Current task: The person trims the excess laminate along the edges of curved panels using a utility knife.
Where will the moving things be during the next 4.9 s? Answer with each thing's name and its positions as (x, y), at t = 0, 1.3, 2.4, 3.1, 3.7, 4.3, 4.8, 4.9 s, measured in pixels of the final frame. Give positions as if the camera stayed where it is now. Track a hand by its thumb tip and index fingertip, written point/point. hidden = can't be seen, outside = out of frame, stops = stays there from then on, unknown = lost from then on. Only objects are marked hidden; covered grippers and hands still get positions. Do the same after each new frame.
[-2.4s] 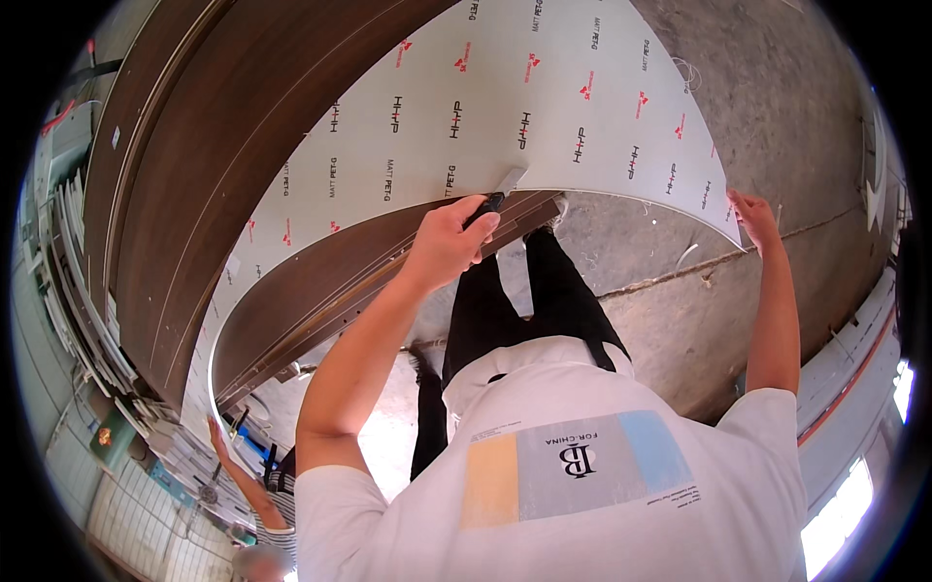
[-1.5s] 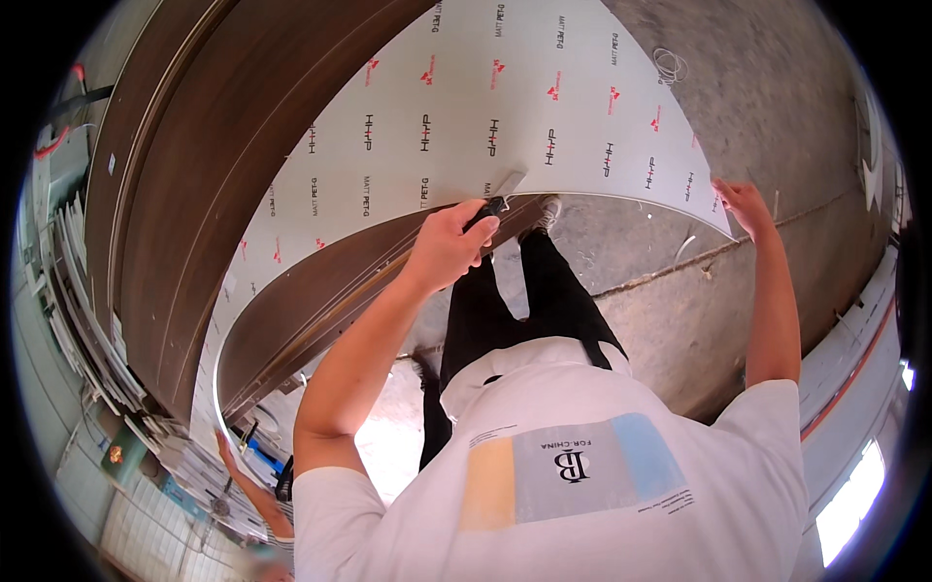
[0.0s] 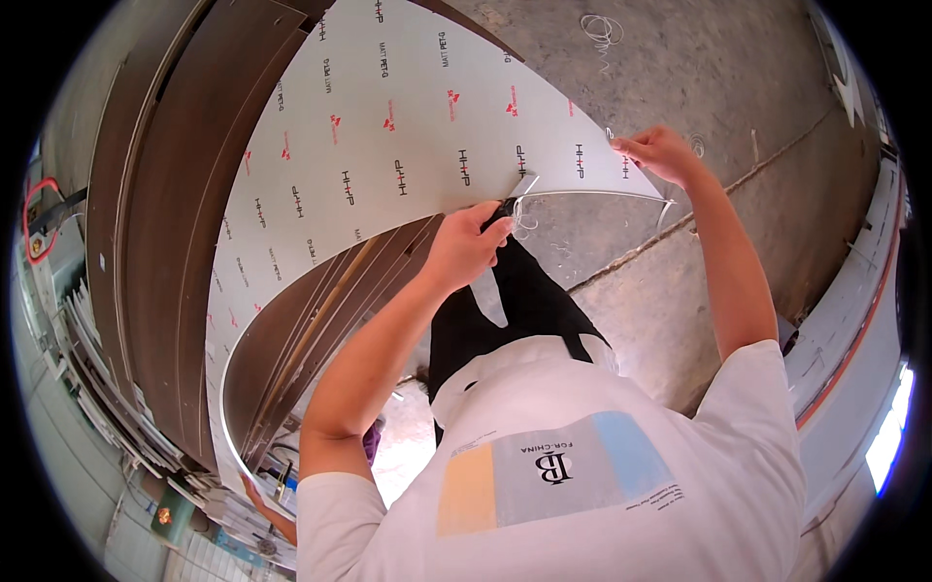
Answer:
white arch-shaped laminated panel: (328, 167) (362, 138) (320, 149) (275, 264) (267, 304) (278, 282) (298, 292) (299, 276)
black-handled utility knife: (508, 204) (644, 208) (523, 304) (579, 307) (577, 175) (581, 166) (599, 193) (605, 194)
left hand: (510, 220)/(512, 228) (644, 221)/(639, 216) (540, 321)/(523, 313) (596, 303)/(594, 305) (598, 163)/(591, 170) (605, 154)/(602, 162) (618, 173)/(621, 179) (622, 175)/(623, 181)
right hand: (612, 144)/(624, 157) (600, 147)/(613, 160) (638, 175)/(640, 159) (620, 161)/(628, 148) (617, 181)/(619, 169) (619, 165)/(614, 152) (627, 171)/(620, 151) (632, 171)/(619, 147)

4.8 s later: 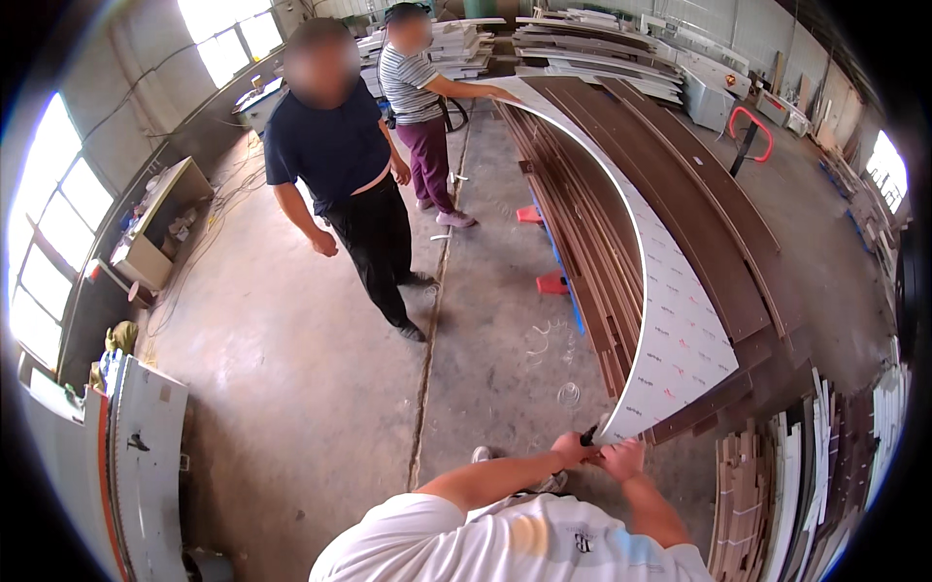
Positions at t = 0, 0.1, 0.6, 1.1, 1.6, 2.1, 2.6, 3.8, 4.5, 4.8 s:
white arch-shaped laminated panel: (660, 262) (663, 267) (678, 328) (674, 340) (676, 342) (675, 340) (675, 336) (674, 299) (678, 279) (678, 283)
black-handled utility knife: (590, 434) (586, 438) (556, 467) (565, 465) (566, 461) (563, 460) (503, 473) (432, 444) (448, 409) (440, 382)
left hand: (600, 448)/(586, 455) (597, 451)/(583, 457) (562, 471)/(554, 473) (570, 467)/(559, 467) (567, 463)/(551, 469) (566, 463)/(551, 470) (508, 476)/(493, 481) (437, 443)/(436, 452) (453, 413)/(450, 419) (449, 384)/(441, 391)
right hand: (589, 461)/(608, 458) (589, 464)/(606, 462) (612, 420)/(600, 433) (603, 425)/(587, 426) (600, 425)/(588, 426) (600, 427)/(589, 426) (595, 429)/(584, 431) (585, 456)/(592, 449) (662, 428)/(666, 435) (669, 413)/(655, 413)

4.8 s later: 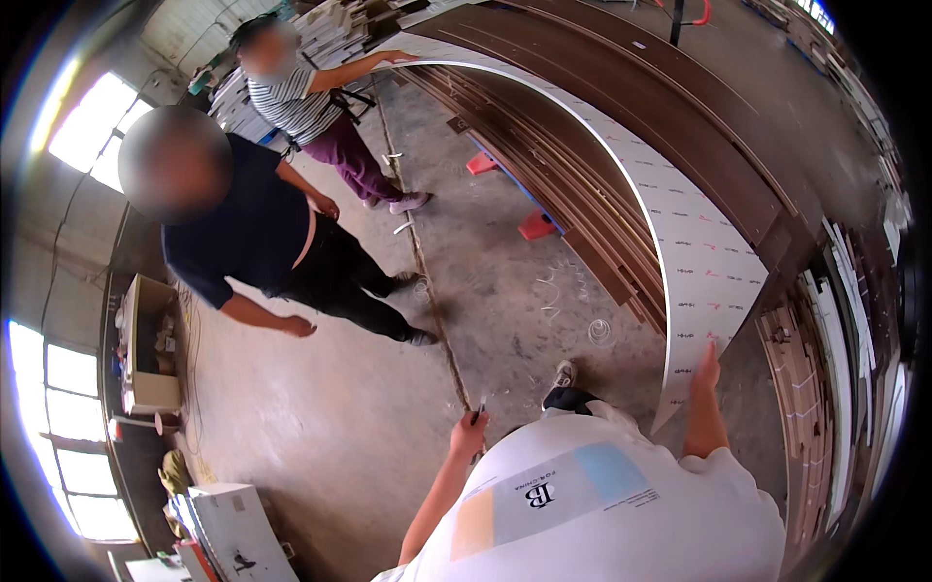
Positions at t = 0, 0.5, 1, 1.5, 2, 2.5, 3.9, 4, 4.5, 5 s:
white arch-shaped laminated panel: (677, 196) (673, 208) (664, 236) (643, 219) (652, 200) (643, 196) (625, 220) (624, 223) (627, 203) (633, 204)
black-handled utility knife: (478, 413) (494, 367) (486, 367) (496, 359) (500, 374) (489, 384) (572, 380) (574, 383) (563, 364) (497, 336)
left hand: (487, 412)/(483, 419) (501, 371)/(495, 374) (490, 370)/(484, 376) (502, 365)/(496, 366) (508, 382)/(501, 385) (498, 390)/(492, 393) (592, 388)/(584, 381) (591, 395)/(580, 386) (575, 371)/(572, 368) (502, 337)/(502, 350)
right hand: (713, 341)/(698, 342) (700, 357)/(696, 359) (667, 375)/(663, 392) (661, 381)/(654, 382) (677, 373)/(668, 366) (678, 372)/(670, 362) (635, 393)/(628, 392) (636, 395)/(637, 386) (665, 383)/(651, 383) (671, 384)/(661, 386)

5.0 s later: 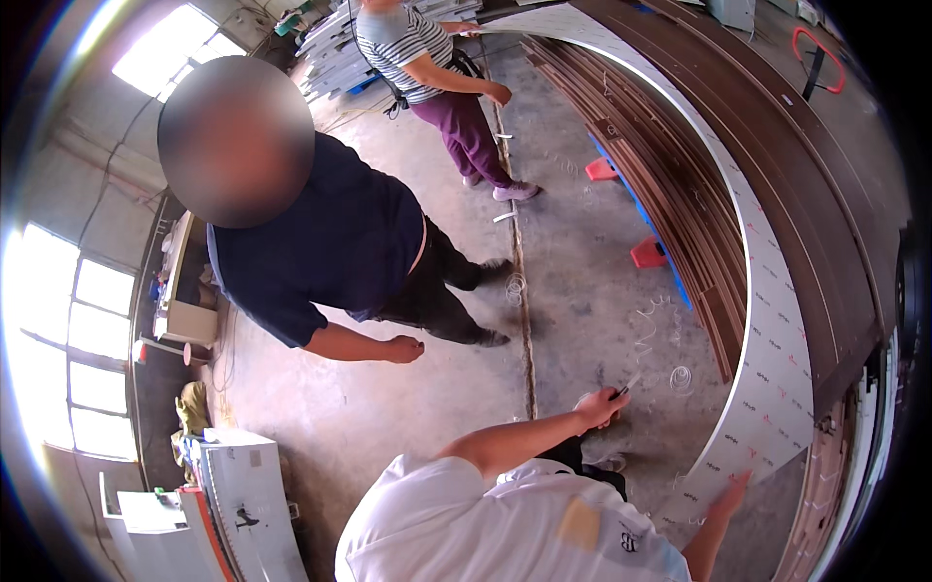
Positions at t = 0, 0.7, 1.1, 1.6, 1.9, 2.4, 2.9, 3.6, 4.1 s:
white arch-shaped laminated panel: (769, 284) (765, 298) (759, 281) (754, 300) (739, 308) (736, 306) (729, 310) (738, 320) (738, 318)
black-handled utility knife: (620, 393) (601, 431) (598, 389) (635, 242) (679, 164) (680, 122) (685, 134) (713, 203) (717, 208)
left hand: (627, 396)/(619, 408) (611, 440)/(604, 442) (598, 392)/(599, 399) (643, 242)/(642, 241) (679, 167)/(677, 162) (680, 124)/(681, 118) (693, 143)/(693, 139) (715, 199)/(714, 200) (722, 214)/(723, 215)
right hand: (750, 472)/(737, 468) (736, 472)/(730, 460) (735, 467)/(729, 456) (712, 505)/(711, 503) (703, 519)/(694, 519) (700, 527)/(689, 526) (693, 532)/(685, 533) (694, 533)/(685, 537) (698, 526)/(690, 529)

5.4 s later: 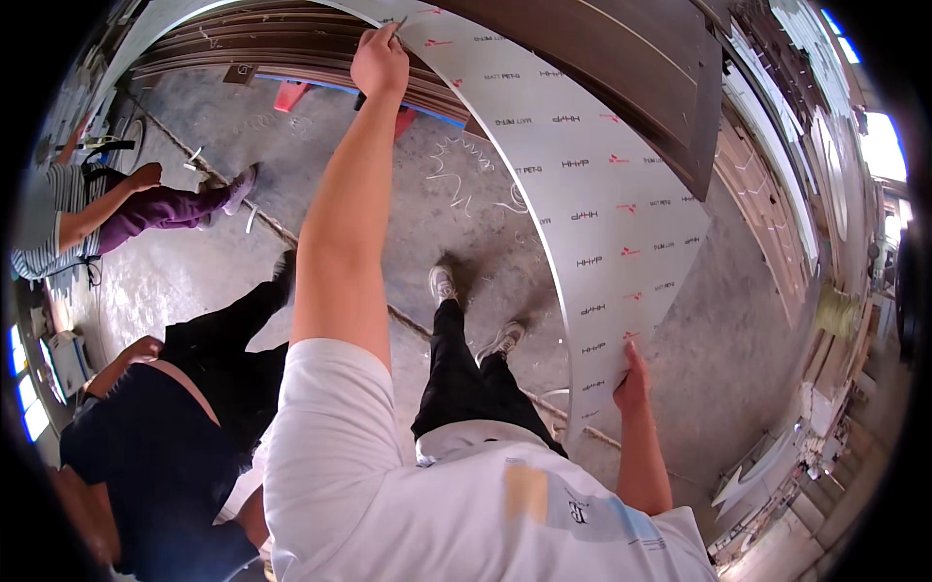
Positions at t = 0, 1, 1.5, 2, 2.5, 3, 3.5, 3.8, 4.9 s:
white arch-shaped laminated panel: (553, 124) (594, 167) (624, 193) (632, 215) (632, 206) (631, 208) (632, 186) (617, 155) (563, 59)
black-handled utility knife: (393, 32) (507, 173) (525, 275) (590, 307) (550, 214) (591, 408) (598, 334) (560, 404) (480, 383)
left hand: (394, 40)/(398, 28) (509, 179)/(527, 167) (538, 287)/(538, 274) (583, 316)/(604, 309) (556, 225)/(554, 216) (586, 412)/(602, 410) (595, 342)/(610, 338) (562, 407)/(566, 397) (509, 384)/(502, 399)
right hand: (634, 342)/(620, 334) (629, 332)/(622, 318) (643, 306)/(632, 293) (650, 284)/(636, 274) (649, 277)/(636, 267) (657, 277)/(640, 268) (651, 267)/(636, 259) (650, 267)/(638, 258) (659, 253)/(641, 241)

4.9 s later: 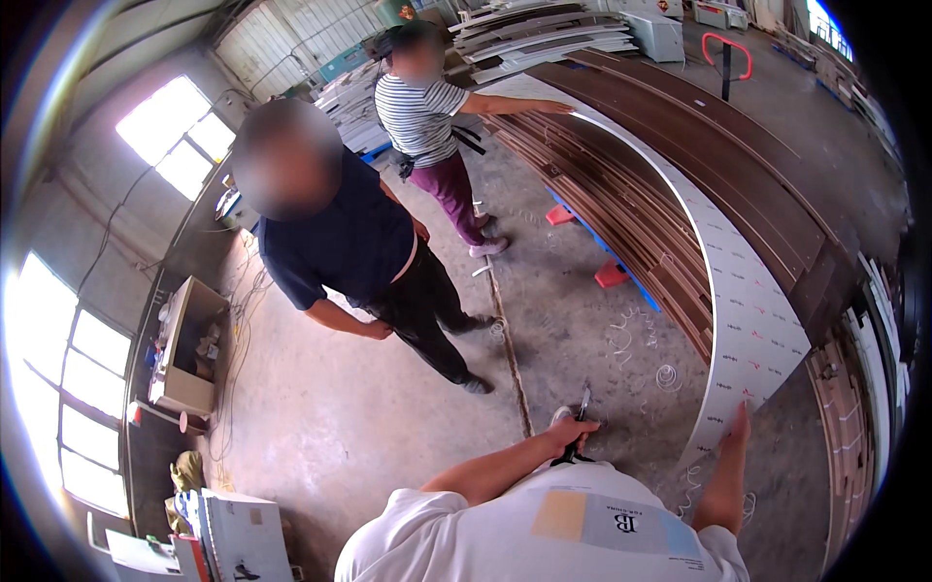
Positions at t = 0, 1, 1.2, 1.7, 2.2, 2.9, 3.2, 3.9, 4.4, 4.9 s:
white arch-shaped laminated panel: (721, 240) (717, 231) (723, 231) (717, 228) (727, 249) (727, 248) (732, 275) (739, 287) (736, 292) (737, 302)
black-handled utility knife: (582, 407) (679, 440) (686, 434) (713, 369) (712, 354) (693, 221) (693, 245) (692, 241) (669, 176) (703, 252)
left hand: (599, 423)/(586, 432) (686, 453)/(677, 456) (691, 448)/(684, 449) (716, 381)/(708, 384) (718, 354)/(712, 355) (697, 229)/(690, 228) (684, 248)/(702, 231) (682, 238)/(695, 227) (666, 176)/(669, 176) (698, 252)/(704, 253)
right hand: (744, 401)/(735, 394) (741, 407)/(734, 405) (742, 412)/(737, 409) (745, 422)/(735, 421) (742, 426)/(734, 427) (737, 440)/(733, 437) (736, 446)/(734, 446) stops

